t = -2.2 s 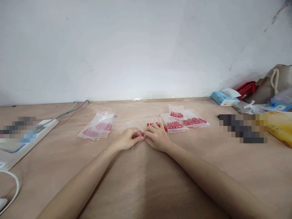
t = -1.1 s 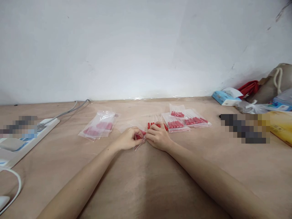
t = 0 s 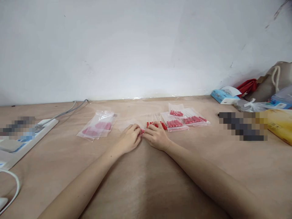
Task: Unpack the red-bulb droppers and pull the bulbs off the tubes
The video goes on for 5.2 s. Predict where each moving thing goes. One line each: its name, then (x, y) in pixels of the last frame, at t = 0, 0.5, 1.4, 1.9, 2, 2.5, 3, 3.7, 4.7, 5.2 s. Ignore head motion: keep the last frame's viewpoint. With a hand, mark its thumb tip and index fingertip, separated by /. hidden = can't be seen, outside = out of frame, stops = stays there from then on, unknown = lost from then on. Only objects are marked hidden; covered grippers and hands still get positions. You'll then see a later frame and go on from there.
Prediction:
clear zip bag: (132, 131) (132, 132) (136, 140) (137, 140) (137, 140) (140, 141) stops
bunch of red-bulb droppers: hidden hidden hidden (141, 139) (142, 139) (148, 136) (169, 111) (157, 121) (160, 123) (160, 123)
left hand: (141, 134)/(141, 137) (135, 132)/(136, 134) (133, 146)/(138, 136) (135, 146)/(139, 134) (135, 146)/(139, 134) (136, 146)/(138, 137) stops
right hand: (145, 134)/(144, 137) (145, 137)/(143, 140) (148, 139)/(144, 138) (145, 142)/(143, 142) (145, 144)/(142, 140) (152, 139)/(151, 135) (175, 111)/(176, 108) (159, 123)/(154, 120) (158, 125)/(158, 125) (148, 150)/(145, 143)

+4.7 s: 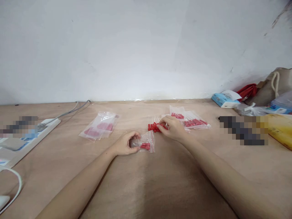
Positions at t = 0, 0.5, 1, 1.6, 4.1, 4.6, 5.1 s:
clear zip bag: (142, 142) (141, 143) (142, 144) (145, 144) (88, 129) stops
clear zip bag: (105, 123) (105, 123) (105, 123) (105, 123) (106, 124) (124, 125) (133, 140)
bunch of red-bulb droppers: (141, 146) (143, 145) (147, 144) (171, 116) hidden hidden hidden
left hand: (138, 148)/(140, 139) (139, 146)/(140, 140) (140, 148)/(144, 136) (140, 159)/(147, 138) (104, 131)/(111, 124) (130, 132)/(130, 132) unknown
right hand: (159, 126)/(159, 127) (149, 151)/(147, 145) (154, 147)/(153, 143) (176, 112)/(175, 110) (158, 141)/(154, 141) (158, 141)/(155, 142) (154, 144)/(150, 142)

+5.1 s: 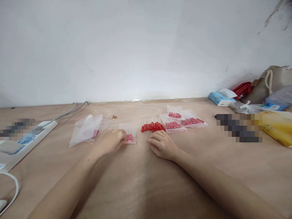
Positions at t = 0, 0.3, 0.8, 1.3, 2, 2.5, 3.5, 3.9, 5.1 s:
clear zip bag: (130, 141) (138, 157) (159, 157) (159, 159) (160, 160) (158, 158) (158, 164) (156, 163) (155, 148)
right hand: (152, 144)/(147, 142) (149, 164)/(141, 147) (152, 155)/(149, 144) (151, 142)/(143, 139) (147, 144)/(147, 145) (149, 140)/(147, 142) (147, 143)/(146, 147) (148, 142)/(147, 145) (160, 148)/(159, 144)

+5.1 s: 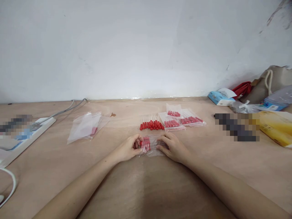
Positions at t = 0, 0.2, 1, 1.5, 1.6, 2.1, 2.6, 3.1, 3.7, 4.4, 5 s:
bunch of red-bulb droppers: (147, 145) (146, 145) (139, 143) (138, 140) (134, 139) (111, 118) (135, 122) (135, 125) stops
bunch of red-bulb droppers: hidden hidden hidden (147, 141) (147, 141) (147, 141) (147, 141) (147, 141) (147, 141) (144, 142) (117, 131)
left hand: (146, 150)/(143, 145) (146, 150)/(144, 147) (139, 151)/(143, 142) (136, 139)/(137, 138) (131, 138)/(133, 137) (109, 118)/(110, 115) (132, 128)/(138, 123) (133, 133)/(134, 123) (142, 147)/(146, 138) (140, 145)/(145, 139) (112, 132)/(114, 128)

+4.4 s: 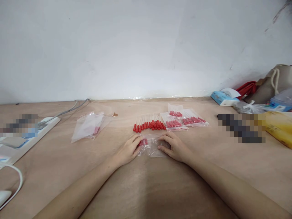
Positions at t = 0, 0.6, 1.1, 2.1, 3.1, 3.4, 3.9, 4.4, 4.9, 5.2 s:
clear zip bag: (152, 147) (150, 145) (150, 145) (149, 146) (147, 150) (133, 132) (93, 123) (97, 124) stops
clear zip bag: (99, 127) (99, 127) (99, 127) (101, 125) (120, 131) (120, 131) (120, 131) (124, 136) (136, 141) (136, 143)
bunch of red-bulb droppers: (146, 142) (119, 130) (142, 119) hidden hidden hidden hidden hidden hidden hidden
left hand: (142, 145)/(146, 139) (114, 131)/(116, 128) (139, 121)/(143, 121) (106, 127)/(107, 128) (143, 145)/(140, 136) (124, 129)/(122, 130) (106, 134)/(109, 128) (118, 148)/(121, 149) (148, 143)/(148, 146) (148, 145)/(149, 148)
right hand: (161, 147)/(158, 141) (160, 147)/(158, 143) (161, 147)/(159, 144) (160, 147)/(159, 144) (159, 162)/(150, 149) (159, 156)/(153, 144) (159, 155)/(154, 145) (159, 153)/(155, 144) (153, 140)/(154, 141) (151, 139)/(151, 143)

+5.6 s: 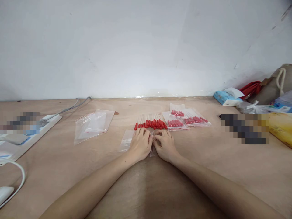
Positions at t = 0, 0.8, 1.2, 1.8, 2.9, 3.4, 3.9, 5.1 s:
bunch of red-bulb droppers: hidden hidden hidden (144, 144) (148, 141) (174, 124) (148, 133) (137, 117)
left hand: (152, 136)/(151, 138) (146, 135)/(146, 135) (144, 149)/(148, 137) (144, 150)/(147, 135) (144, 150)/(147, 136) (144, 150)/(149, 139) (150, 130)/(150, 132) (143, 122)/(141, 118)
right hand: (154, 140)/(152, 142) (156, 140)/(157, 144) (154, 141)/(153, 142) (153, 144)/(146, 138) (152, 146)/(154, 139) (179, 122)/(182, 118) (153, 148)/(147, 150) (160, 141)/(157, 141)

